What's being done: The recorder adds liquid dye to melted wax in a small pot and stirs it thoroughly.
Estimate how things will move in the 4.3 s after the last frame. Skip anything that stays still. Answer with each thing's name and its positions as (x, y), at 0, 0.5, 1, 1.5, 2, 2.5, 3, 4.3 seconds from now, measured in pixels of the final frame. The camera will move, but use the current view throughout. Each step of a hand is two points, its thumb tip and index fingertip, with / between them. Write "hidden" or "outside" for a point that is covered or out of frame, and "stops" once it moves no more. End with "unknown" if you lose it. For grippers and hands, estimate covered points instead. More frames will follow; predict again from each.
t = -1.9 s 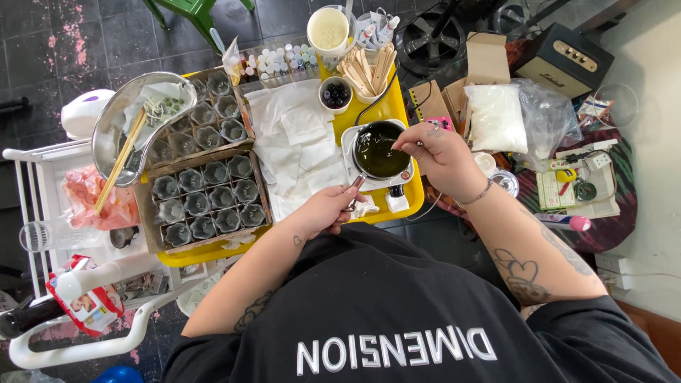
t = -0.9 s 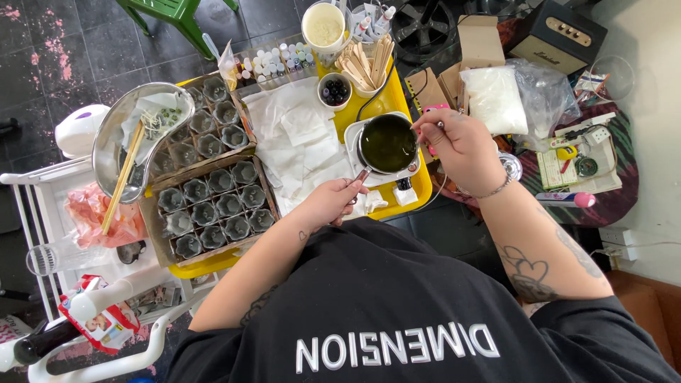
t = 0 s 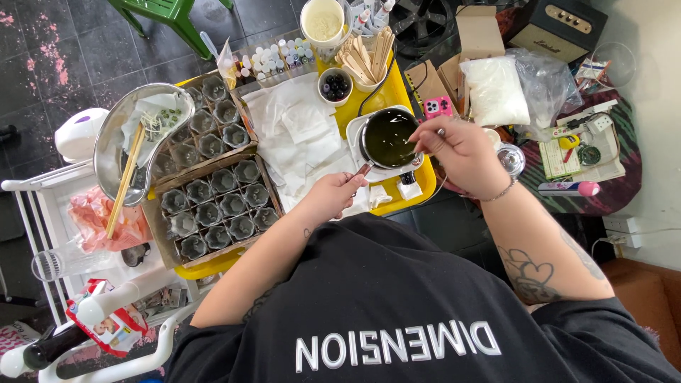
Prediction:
thin metal stirring spatula: (417, 147) (413, 118) (408, 130) (450, 117) (440, 128) (450, 123) (453, 130) (393, 134)
left hand: (361, 178)/(366, 189) (362, 179)/(366, 190) (366, 186)/(362, 192) stops
right hand: (423, 137)/(416, 141) (428, 115)/(414, 116) (433, 116)/(418, 120) (507, 100)/(500, 92) (494, 112)/(487, 103) (513, 104)/(507, 95) (478, 120)/(471, 114) (396, 135)/(389, 132)

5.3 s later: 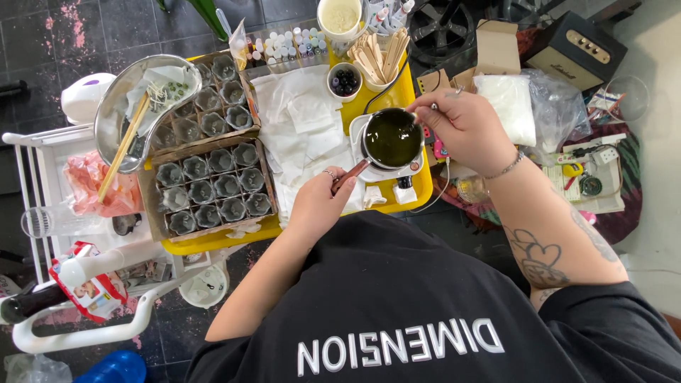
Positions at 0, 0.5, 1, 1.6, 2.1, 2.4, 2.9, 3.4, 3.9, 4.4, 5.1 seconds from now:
thin metal stirring spatula: (419, 119) (409, 132) (425, 143) (433, 132) (385, 128) (422, 122) (435, 143) (440, 139) stops
left hand: (353, 181)/(347, 181) (347, 177)/(341, 177) (333, 174)/(325, 164) (337, 183)/(336, 173) (340, 187)/(339, 176) (337, 187)/(337, 176) (332, 183)/(333, 173) stops
right hand: (421, 112)/(415, 110) (414, 142)/(406, 143) (438, 144)/(424, 144) (448, 125)/(435, 122) (396, 129)/(386, 126) (435, 122)/(424, 115) (497, 132)/(482, 127) (498, 142)/(494, 129) (495, 140)/(490, 128) (505, 140)/(502, 126) (497, 136)/(497, 125)

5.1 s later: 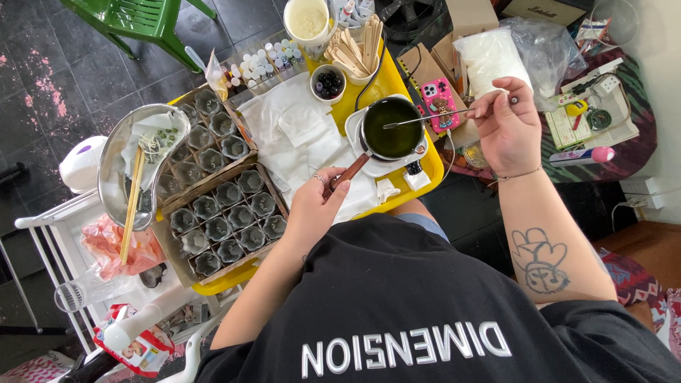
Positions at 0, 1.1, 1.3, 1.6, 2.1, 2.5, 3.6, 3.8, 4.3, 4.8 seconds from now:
thin metal stirring spatula: (445, 114) (456, 112) (452, 116) (466, 129) (395, 179) (404, 177) (400, 186) (461, 171) (421, 113) (409, 125)
left hand: (347, 184)/(344, 174) (322, 162)/(323, 157) (314, 152)/(317, 144) (308, 154)/(291, 135) (303, 190)/(294, 177) (310, 192)/(304, 178) (342, 213)/(341, 201) (341, 214)/(340, 202) (339, 206)/(341, 200) (333, 193)/(333, 187)
right hand: (501, 94)/(498, 83) (520, 95)/(518, 84) (513, 99)/(511, 88) (507, 113)/(504, 103) (438, 168)/(434, 163) (446, 162)/(443, 158) (459, 160)/(441, 159) (524, 156)/(502, 150) (450, 117)/(438, 114) (413, 137)/(405, 132)

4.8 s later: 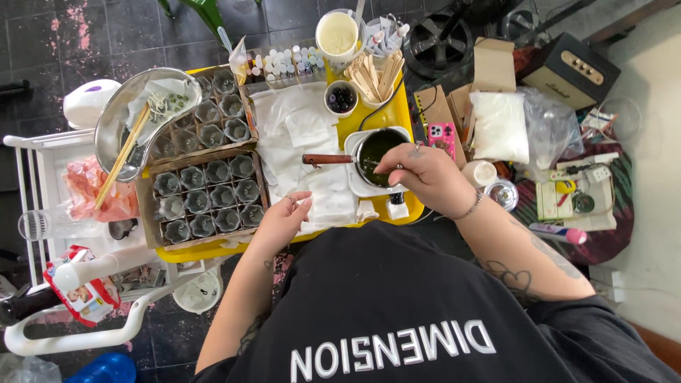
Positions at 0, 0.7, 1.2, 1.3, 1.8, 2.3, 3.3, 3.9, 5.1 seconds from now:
thin metal stirring spatula: (388, 165) (414, 167) (427, 191) (427, 192) (423, 190) (423, 177) (417, 168) (422, 171) (426, 170)
small blue dye dropper bottle: hidden hidden hidden hidden hidden (350, 116) (400, 150) (404, 159) (408, 164)
left hand: (309, 203)/(312, 196) (283, 149)/(280, 143) (332, 107)/(335, 109) (331, 107)/(334, 108) (336, 115)/(334, 108) (344, 122)/(341, 110) (402, 159)/(400, 146) (406, 172)/(394, 158) (406, 158)/(425, 157)
right hand: (389, 177)/(383, 170) (420, 183)/(418, 173) (461, 192)/(450, 190) (463, 194)/(451, 191) (460, 191)/(448, 189) (440, 171)/(431, 168) (395, 169)/(395, 158) (396, 174)/(403, 156) (399, 173)/(407, 160)

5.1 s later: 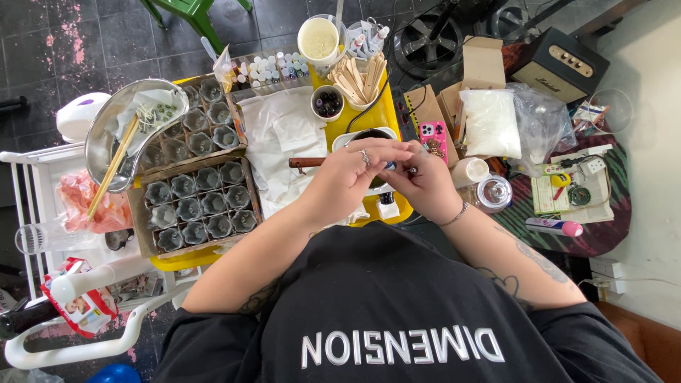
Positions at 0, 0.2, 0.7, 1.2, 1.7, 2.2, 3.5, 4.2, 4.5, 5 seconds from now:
small blue dye dropper bottle: (389, 165) (389, 163) (390, 165) (388, 169) (346, 148) (357, 148) (360, 147) stops
left hand: (385, 160)/(403, 158) (385, 156)/(399, 149) (370, 160)/(383, 170) (373, 165)/(387, 163) (344, 152)/(340, 148) (355, 153)/(354, 142) (353, 151)/(358, 139) stops
right hand: (383, 174)/(391, 161) (384, 175)/(395, 161) (390, 178)/(386, 158) (386, 182)/(386, 167) (408, 163)/(398, 146) (408, 163)/(398, 147) (412, 168)/(399, 145) (415, 168)/(401, 145) (416, 168)/(402, 144) (420, 167)/(408, 143)

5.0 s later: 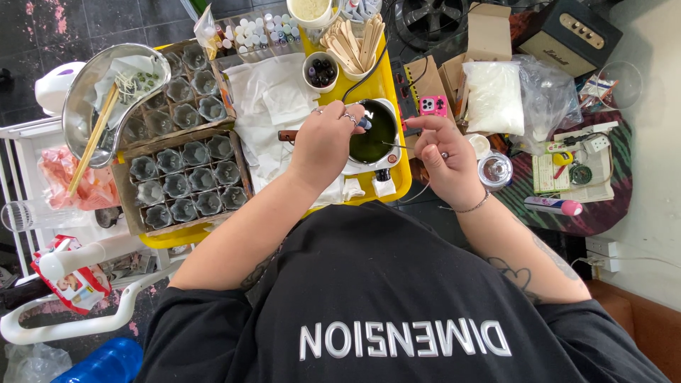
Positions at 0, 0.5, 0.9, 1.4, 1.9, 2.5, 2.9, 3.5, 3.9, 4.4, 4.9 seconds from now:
thin metal stirring spatula: (410, 148) (410, 147) (412, 146) (414, 144) (413, 144) (396, 133) (393, 151) (403, 148) (390, 129) (397, 138) (407, 133)
small blue dye dropper bottle: (364, 123) (363, 122) (364, 120) (363, 123) (365, 122) (363, 120) (356, 114) (317, 118) (304, 132) (359, 126) (379, 128)
left hand: (357, 127)/(361, 114) (353, 126)/(360, 113) (355, 126)/(360, 113) (354, 127)/(360, 119) (356, 125)/(360, 117) (350, 126)/(361, 112) (351, 120)/(351, 107) (311, 127)/(313, 113) (295, 142)/(299, 130) (340, 126)/(358, 124) (360, 129)/(381, 124)
right hand: (425, 147)/(413, 122) (429, 147)/(416, 122) (442, 150)/(425, 122) (447, 150)/(429, 124) (451, 149)/(431, 124) (424, 126)/(402, 120) (407, 148)/(392, 146) (423, 130)/(408, 127) (401, 129)/(388, 124) (389, 152)/(389, 130) (376, 144)/(369, 121)

